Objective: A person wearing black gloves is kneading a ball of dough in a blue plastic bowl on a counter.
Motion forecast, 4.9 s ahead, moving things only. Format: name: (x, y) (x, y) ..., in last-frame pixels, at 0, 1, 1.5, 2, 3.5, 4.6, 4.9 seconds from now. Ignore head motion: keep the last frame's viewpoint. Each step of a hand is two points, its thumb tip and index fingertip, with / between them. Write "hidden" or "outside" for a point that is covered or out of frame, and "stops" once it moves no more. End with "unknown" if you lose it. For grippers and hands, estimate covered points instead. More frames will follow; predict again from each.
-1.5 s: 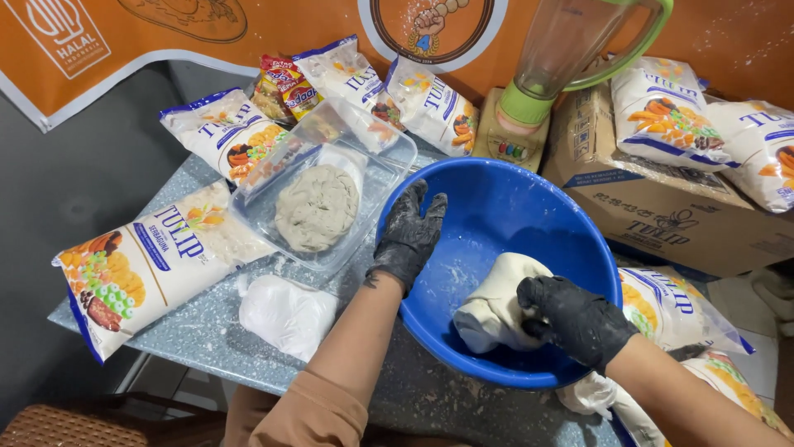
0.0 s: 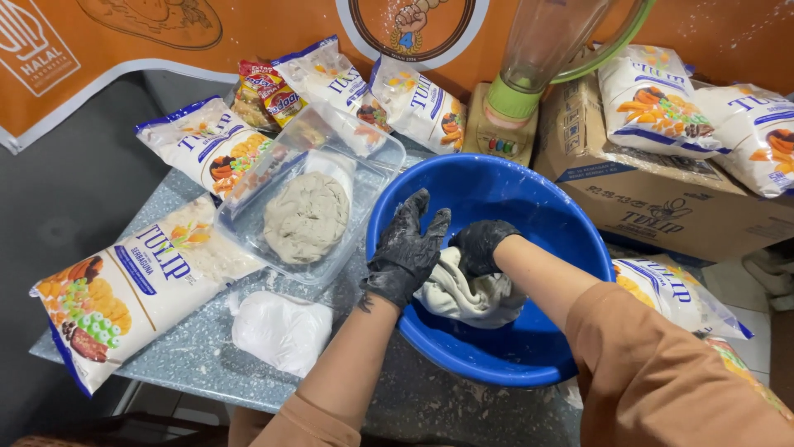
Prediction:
white dough ball: (471, 292) (475, 277) (474, 278) (471, 279) (499, 284) (469, 274) (472, 279)
left hand: (447, 209)/(427, 195) (444, 208)/(423, 199) (443, 207)/(418, 197) (439, 207)/(418, 197) (446, 212)/(422, 192) (449, 209)/(416, 188) (440, 199)/(394, 180)
right hand: (464, 289)/(450, 246) (479, 249)/(477, 215) (481, 227)/(482, 217) (450, 245)/(448, 211) (515, 281)/(485, 218) (449, 239)/(460, 226) (458, 257)/(452, 225)

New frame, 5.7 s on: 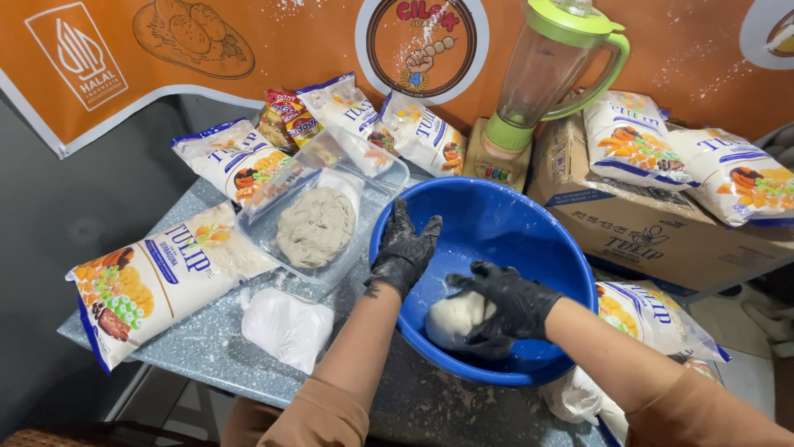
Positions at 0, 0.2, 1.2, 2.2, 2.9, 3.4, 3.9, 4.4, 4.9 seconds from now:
white dough ball: (463, 320) (462, 310) (466, 274) (475, 268) (454, 318) (458, 324) (520, 303) (480, 321) (466, 302)
right hand: (461, 342)/(458, 265) (449, 334)/(431, 301) (447, 277)/(463, 228) (462, 242)/(468, 231) (456, 317)/(441, 286) (442, 299)/(422, 273) (559, 288)/(546, 277) (476, 317)/(480, 308) (490, 261)/(467, 250)

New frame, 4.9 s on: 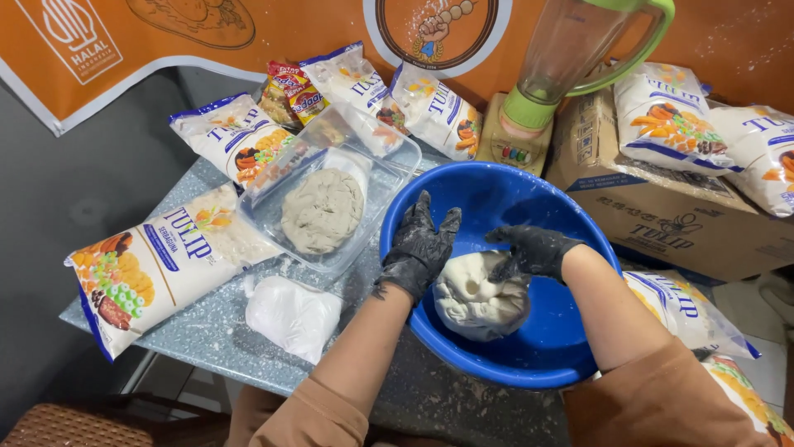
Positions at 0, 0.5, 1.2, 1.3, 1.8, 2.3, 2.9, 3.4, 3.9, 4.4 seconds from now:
white dough ball: (481, 296) (480, 291) (476, 289) (477, 290) (478, 302) (476, 298) (480, 305) (515, 304) (485, 298) (486, 285)
right hand: (508, 253)/(483, 240) (473, 249)/(460, 240) (462, 229)/(479, 236) (465, 237)/(475, 239) (484, 267)/(474, 255) (465, 256)/(451, 250) (441, 281)/(431, 273) (527, 316)/(511, 236) (472, 291)/(462, 240) (460, 262)/(472, 229)

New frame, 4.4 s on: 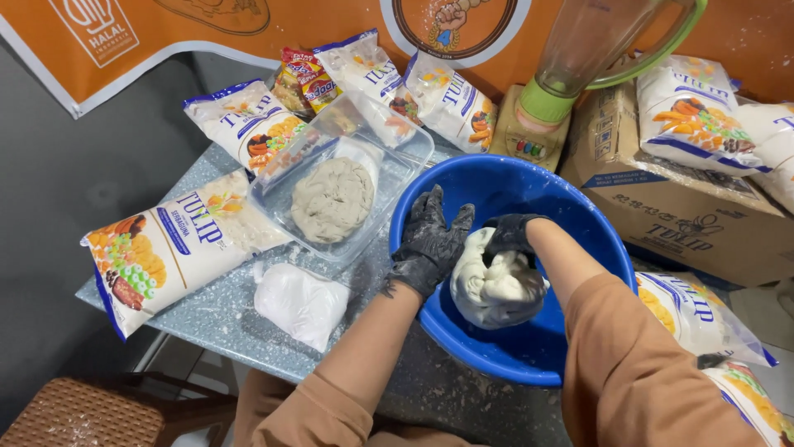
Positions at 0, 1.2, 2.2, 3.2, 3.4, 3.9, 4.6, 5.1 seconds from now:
white dough ball: (496, 281) (535, 257) (519, 268) (510, 264) (506, 264) (508, 269) (521, 295) (507, 295)
left hand: (472, 208)/(439, 189) (469, 203)/(434, 187) (470, 204)/(438, 189) (470, 205)/(437, 187) (470, 205)/(438, 186) (467, 198)/(434, 185) (465, 194)/(416, 182) (477, 213)/(445, 192)
right hand: (471, 257)/(484, 224) (531, 246)/(537, 205) (530, 267)/(534, 250) (505, 244)/(508, 236) (490, 237)/(493, 231) (489, 195)/(497, 201) (515, 284)/(516, 256) (519, 298)/(520, 240)

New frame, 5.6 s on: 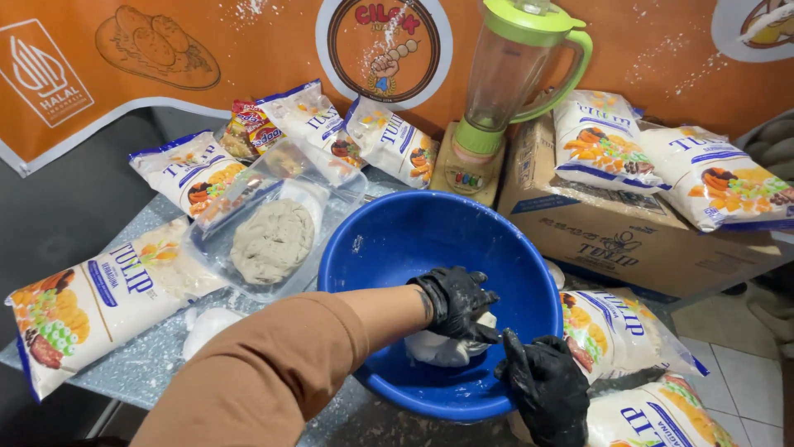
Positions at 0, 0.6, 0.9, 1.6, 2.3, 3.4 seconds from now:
white dough ball: (447, 333) (429, 331) (420, 343) (418, 343) (432, 319) (435, 320)
blue plastic bowl: (440, 304) (433, 306) (427, 312) (425, 309) (445, 307) (452, 310)
left hand: (500, 337)/(498, 296) (443, 360)/(429, 306) (427, 380)/(431, 284) (438, 367)/(462, 291) (467, 315)/(460, 287) (485, 311)/(466, 278)
right hand: (514, 345)/(499, 354) (527, 337)/(507, 368) (474, 343)/(482, 315) (473, 344)/(484, 368) (498, 376)/(498, 386) (512, 375)/(496, 395)

